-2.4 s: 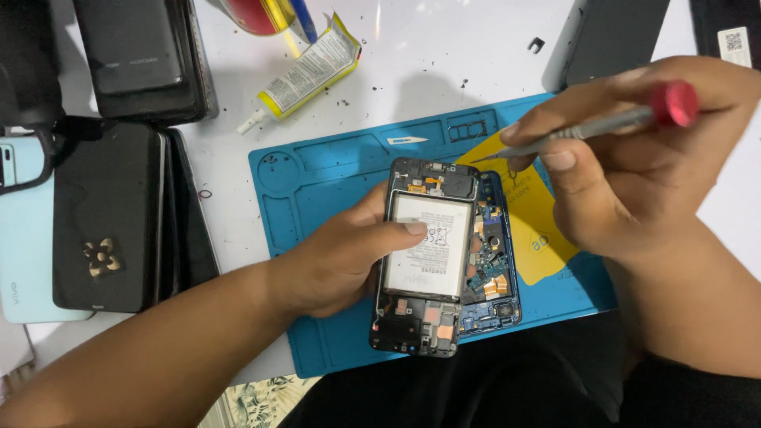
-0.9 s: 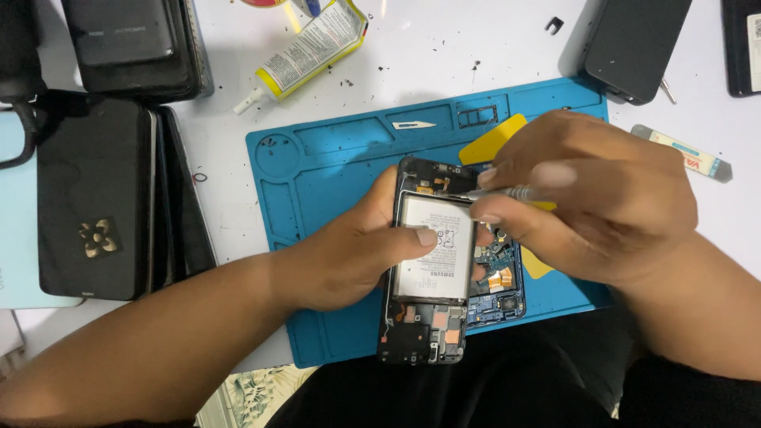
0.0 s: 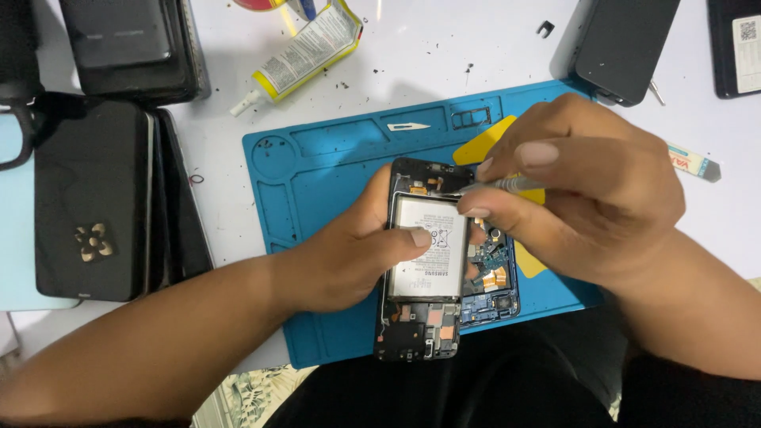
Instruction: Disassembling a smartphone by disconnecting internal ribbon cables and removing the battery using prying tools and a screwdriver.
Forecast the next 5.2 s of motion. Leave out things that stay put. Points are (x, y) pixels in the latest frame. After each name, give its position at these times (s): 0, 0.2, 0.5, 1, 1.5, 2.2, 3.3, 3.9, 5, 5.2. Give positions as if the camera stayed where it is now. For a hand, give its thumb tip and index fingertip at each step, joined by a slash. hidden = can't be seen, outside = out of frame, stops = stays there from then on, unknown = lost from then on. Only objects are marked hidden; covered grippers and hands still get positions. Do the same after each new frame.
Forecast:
black phone frame: (424, 259) (424, 258) (421, 256) (423, 266) (419, 259) (404, 264) (405, 263) (405, 268) (404, 260) (403, 260)
white phone battery: (428, 247) (427, 248) (424, 244) (427, 257) (421, 247) (412, 252) (411, 255) (413, 260) (411, 252) (411, 252)
red-capped screwdriver: (517, 183) (511, 181) (501, 192) (515, 194) (497, 198) (537, 207) (473, 215) (472, 218) (478, 215) (474, 220)
left hand: (430, 236)/(447, 195) (430, 237)/(445, 194) (424, 233)/(439, 179) (429, 245)/(442, 196) (420, 233)/(434, 177) (428, 228)/(456, 198) (418, 256)/(462, 218) (420, 265)/(465, 225) (418, 254)/(476, 216) (417, 254)/(468, 225)
right hand: (468, 206)/(527, 155) (480, 199)/(529, 156) (487, 202)/(517, 178) (475, 225)/(533, 171) (480, 215)/(516, 199) (545, 246)/(532, 184) (501, 234)/(514, 222) (498, 223)/(546, 240) (496, 231)/(480, 218) (489, 245)/(486, 233)

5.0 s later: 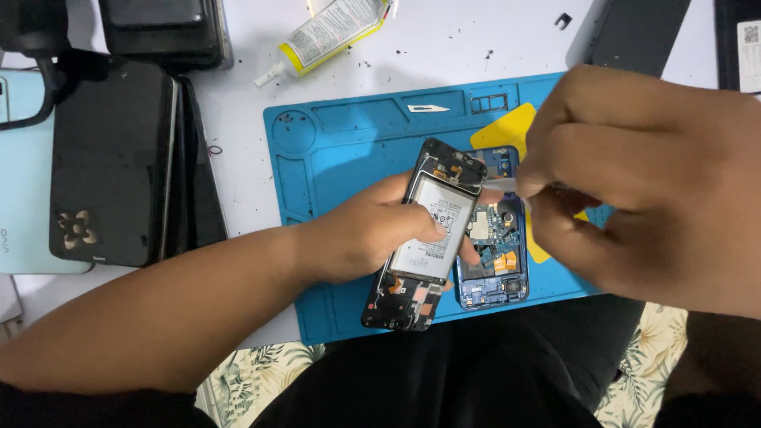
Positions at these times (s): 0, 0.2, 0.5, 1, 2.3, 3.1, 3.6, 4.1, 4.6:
black phone frame: (424, 235) (423, 236) (426, 238) (429, 240) (425, 235) (425, 276) (421, 290) (417, 285) (417, 282)
white phone battery: (432, 227) (431, 228) (434, 231) (435, 232) (432, 225) (438, 271) (436, 284) (432, 280) (433, 276)
red-capped screwdriver: (509, 184) (502, 193) (503, 196) (495, 190) (545, 198) (568, 241) (590, 260) (564, 266) (547, 263)
left hand: (441, 227)/(496, 195) (440, 229)/(487, 204) (442, 233)/(485, 203) (445, 234)/(483, 205) (443, 221)/(481, 192) (468, 225)/(506, 230) (474, 229)/(500, 246) (469, 222)/(481, 276) (467, 212)/(484, 270)
right hand: (527, 201)/(511, 188) (516, 216)/(513, 206) (524, 217)/(519, 195) (534, 237)/(503, 191) (559, 212)/(548, 203) (586, 263)/(574, 251) (606, 287)/(587, 262) (585, 296)/(573, 273) (559, 280)/(554, 270)

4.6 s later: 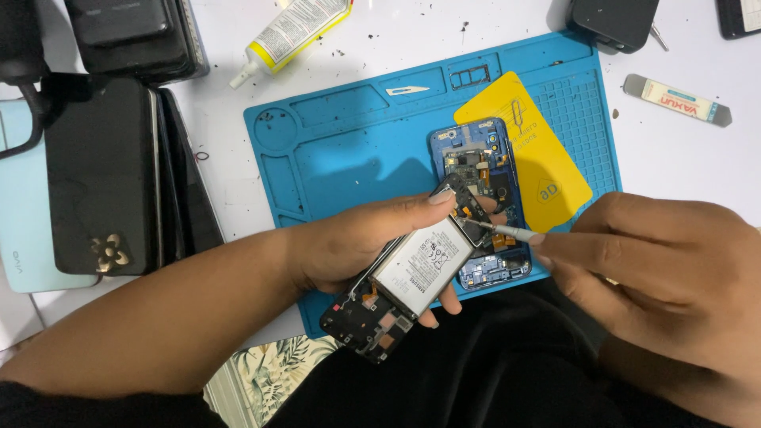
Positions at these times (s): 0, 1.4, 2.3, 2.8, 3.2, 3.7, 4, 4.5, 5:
black phone frame: (407, 270) (396, 255) (390, 241) (390, 245) (391, 244) (396, 245) (399, 254) (407, 251) (407, 247)
white phone battery: (422, 263) (411, 243) (403, 229) (403, 235) (402, 234) (407, 237) (410, 245) (417, 242) (418, 238)
red-capped screwdriver: (529, 237) (485, 211) (454, 194) (452, 198) (471, 200) (476, 204) (476, 215) (472, 207) (491, 206)
left hand: (448, 194)/(476, 251) (428, 245)/(473, 150) (417, 231)/(457, 139) (416, 235)/(465, 156) (417, 234)/(457, 148) (423, 237)/(465, 146) (424, 249)/(471, 151) (430, 247)/(469, 144) (429, 243)/(469, 145)
right hand: (543, 253)/(537, 244) (513, 228)/(497, 200) (502, 228)/(476, 190) (514, 224)/(465, 200) (482, 234)/(478, 217) (527, 242)/(458, 216) (516, 254)/(486, 229) (510, 252)/(496, 215) (531, 250)/(498, 228)

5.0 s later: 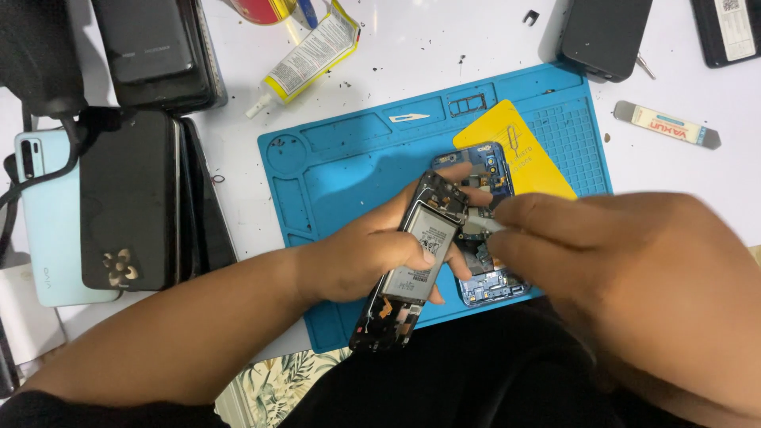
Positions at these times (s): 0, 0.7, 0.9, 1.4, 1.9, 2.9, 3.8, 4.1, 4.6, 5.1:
black phone frame: (410, 262) (410, 249) (408, 241) (401, 228) (399, 224) (410, 201) (465, 197) (468, 196) (446, 187) (412, 172)
white phone battery: (420, 253) (418, 239) (416, 231) (406, 217) (402, 213) (409, 191) (460, 188) (463, 188) (446, 180) (412, 163)
red-capped screwdriver: (487, 224) (522, 187) (546, 162) (499, 212) (535, 215) (480, 200) hidden hidden hidden (565, 154)
left hand: (430, 257)/(468, 166) (427, 242)/(460, 152) (416, 237)/(455, 142) (402, 219)/(436, 125) (398, 216)/(429, 121) (394, 176)/(434, 169) (426, 183)/(443, 187) (428, 187)/(449, 182) (415, 184)/(450, 152) (386, 143)/(435, 127)
right hand: (526, 265)/(494, 244) (550, 203)/(540, 210) (560, 184)/(536, 135) (493, 224)/(469, 210) (530, 222)/(511, 213) (443, 222)/(467, 204) (538, 168)/(424, 180) (533, 169)/(423, 178) (505, 182)/(439, 172) (565, 166)/(559, 126)

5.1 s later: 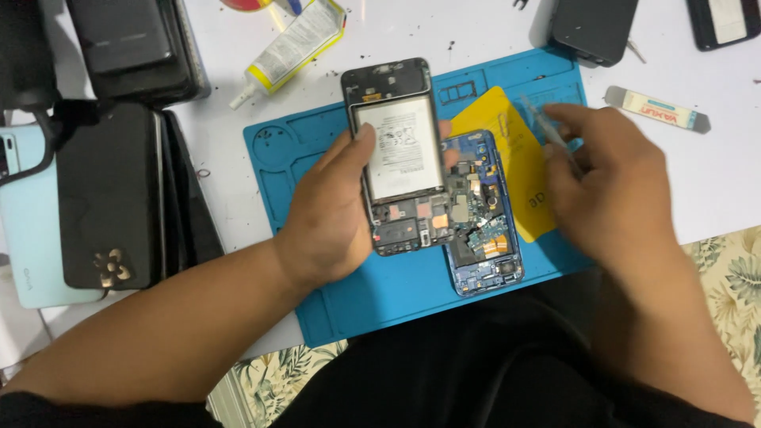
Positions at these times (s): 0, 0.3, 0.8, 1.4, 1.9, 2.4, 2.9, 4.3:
black phone frame: (398, 157) (405, 167) (404, 163) (414, 157) (414, 151) (407, 146) (405, 145) (407, 158)
white phone battery: (398, 147) (407, 156) (405, 154) (416, 155) (416, 151) (412, 145) (408, 145) (510, 129)
flat metal pry tool: (658, 109) (658, 109) (648, 105) (624, 167) (530, 146) (489, 136) (498, 127) (604, 124)
left hand: (370, 127)/(421, 110) (357, 124)/(438, 118) (348, 121)/(434, 111) (358, 121)/(443, 113) (359, 129)/(436, 115) (365, 130)/(428, 109) (363, 124)/(435, 116) (377, 137)/(406, 112)
right hand: (554, 148)/(548, 108) (553, 139)/(549, 113) (654, 115)/(664, 95) (586, 179)/(622, 162) (521, 148)/(536, 149) (489, 155)/(498, 154) (497, 154)/(508, 138) (554, 135)/(567, 120)

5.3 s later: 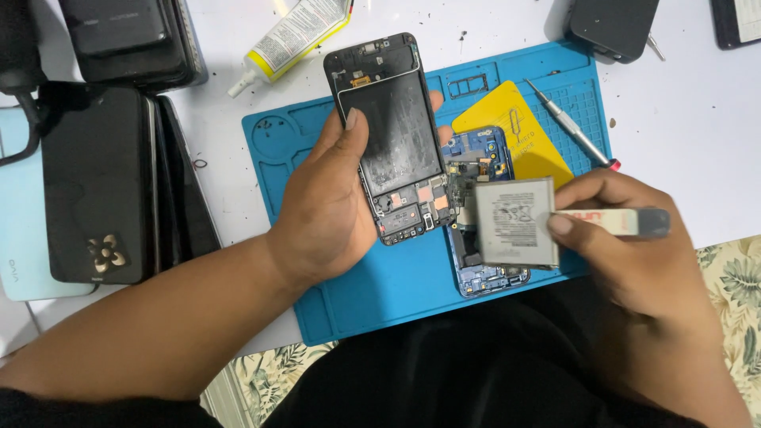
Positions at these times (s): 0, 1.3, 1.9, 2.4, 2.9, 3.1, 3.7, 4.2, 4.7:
black phone frame: (391, 139) (396, 143) (395, 145) (396, 144) (396, 147) (396, 146) (391, 143) (406, 143) (450, 161)
white phone battery: (517, 222) (518, 224) (502, 217) (488, 223) (485, 223) (484, 219) (484, 219) (484, 219) hidden
flat metal pry tool: (601, 222) (599, 229) (601, 228) (594, 227) (597, 223) (601, 223) (613, 215) (480, 241) (468, 220)
left hand: (358, 114)/(402, 85) (360, 114)/(412, 90) (362, 116)/(412, 94) (362, 113)/(410, 90) (362, 112)/(419, 95) (361, 111)/(416, 93) (354, 111)/(409, 87) (360, 131)/(464, 128) (342, 126)/(416, 107)
right hand: (553, 221)/(555, 213) (547, 220)/(555, 225) (564, 215)/(543, 202) (563, 217)/(523, 204) (577, 222)/(522, 197) (575, 212)/(529, 199) (606, 188)/(565, 218) (421, 258)/(460, 151) (427, 227)/(474, 141)

